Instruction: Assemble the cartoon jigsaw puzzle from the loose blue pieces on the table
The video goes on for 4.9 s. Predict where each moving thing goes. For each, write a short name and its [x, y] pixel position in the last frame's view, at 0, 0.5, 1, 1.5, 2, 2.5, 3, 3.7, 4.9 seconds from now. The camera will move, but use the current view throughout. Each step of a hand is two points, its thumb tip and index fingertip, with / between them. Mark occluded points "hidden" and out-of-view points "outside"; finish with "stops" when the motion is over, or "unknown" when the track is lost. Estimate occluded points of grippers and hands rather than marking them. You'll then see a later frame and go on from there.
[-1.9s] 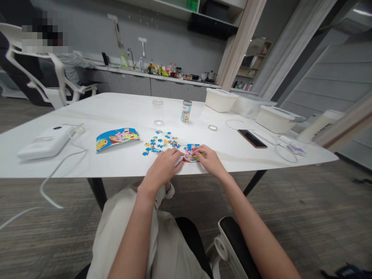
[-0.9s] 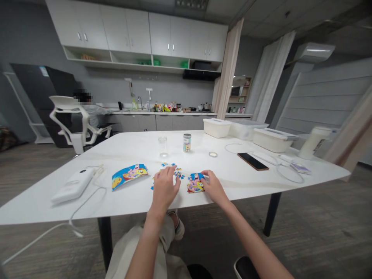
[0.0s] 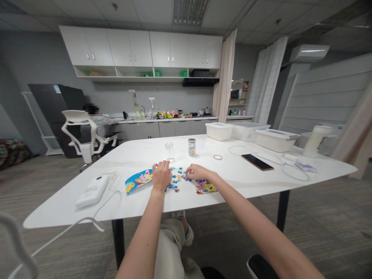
left hand: [167, 169]/[171, 163] [176, 169]/[178, 167] [185, 173]/[183, 171] [186, 172]/[184, 171] [166, 172]/[168, 169] [174, 171]/[173, 172] [174, 173]/[175, 172] [176, 174]/[178, 174] [170, 170]/[173, 171]
right hand: [186, 178]/[185, 175] [187, 170]/[189, 169] [187, 170]/[185, 168] [188, 168]/[186, 166] [190, 168]/[187, 167] [188, 174]/[185, 169] [188, 176]/[184, 170] [188, 177]/[183, 172] [187, 170]/[185, 169]

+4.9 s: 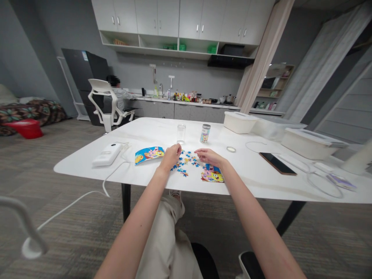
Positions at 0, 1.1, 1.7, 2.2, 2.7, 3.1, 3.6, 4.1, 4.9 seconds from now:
left hand: [179, 152]/[181, 153] [181, 160]/[181, 163] [182, 152]/[180, 153] [180, 154]/[178, 155] [179, 154]/[177, 155] [179, 154]/[176, 156] [175, 151]/[173, 153] [174, 153]/[172, 155] [181, 157]/[179, 160]

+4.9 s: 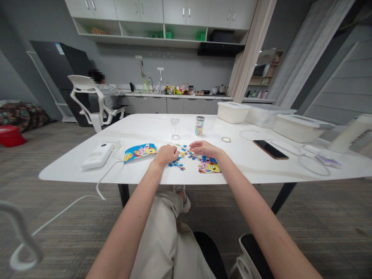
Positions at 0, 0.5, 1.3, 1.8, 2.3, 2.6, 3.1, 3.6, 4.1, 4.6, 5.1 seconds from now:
left hand: [176, 151]/[175, 154] [176, 151]/[174, 154] [176, 150]/[174, 153] [172, 147]/[170, 150] [169, 145]/[167, 148] stops

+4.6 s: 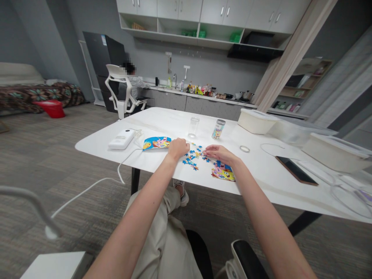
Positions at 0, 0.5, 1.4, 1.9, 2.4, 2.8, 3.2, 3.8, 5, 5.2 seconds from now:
left hand: [186, 144]/[183, 145] [186, 143]/[183, 145] [183, 141]/[181, 143] [185, 150]/[184, 153] [186, 147]/[184, 147] [188, 149]/[186, 151] [188, 147]/[186, 148] [189, 149]/[188, 151] stops
right hand: [206, 153]/[206, 150] [205, 154]/[207, 150] [213, 151]/[210, 150] [213, 150]/[209, 151] [213, 149]/[208, 149] [209, 151]/[205, 151] [210, 151]/[207, 149] [207, 150]/[204, 149] [201, 153]/[196, 151] [200, 154]/[197, 153]

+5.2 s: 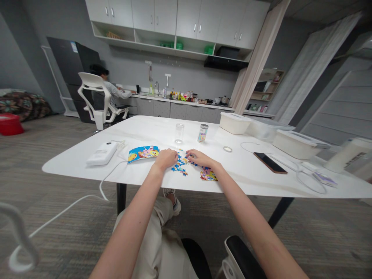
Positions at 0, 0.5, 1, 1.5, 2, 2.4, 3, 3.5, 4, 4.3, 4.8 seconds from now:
right hand: [188, 159]/[185, 158] [184, 160]/[182, 160] [184, 154]/[181, 150] [185, 156]/[181, 155] [188, 156]/[184, 155] [188, 159]/[184, 157] [191, 164]/[188, 156] stops

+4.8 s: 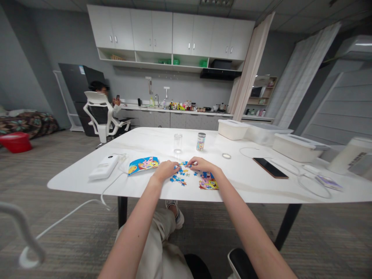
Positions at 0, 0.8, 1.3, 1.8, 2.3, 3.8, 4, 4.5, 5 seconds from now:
right hand: [191, 168]/[187, 166] [193, 168]/[186, 167] [193, 168]/[186, 167] [192, 168]/[186, 167] [192, 168]/[186, 167] [191, 168]/[186, 166] [191, 167]/[186, 165] [189, 163]/[187, 161] [187, 163]/[186, 159]

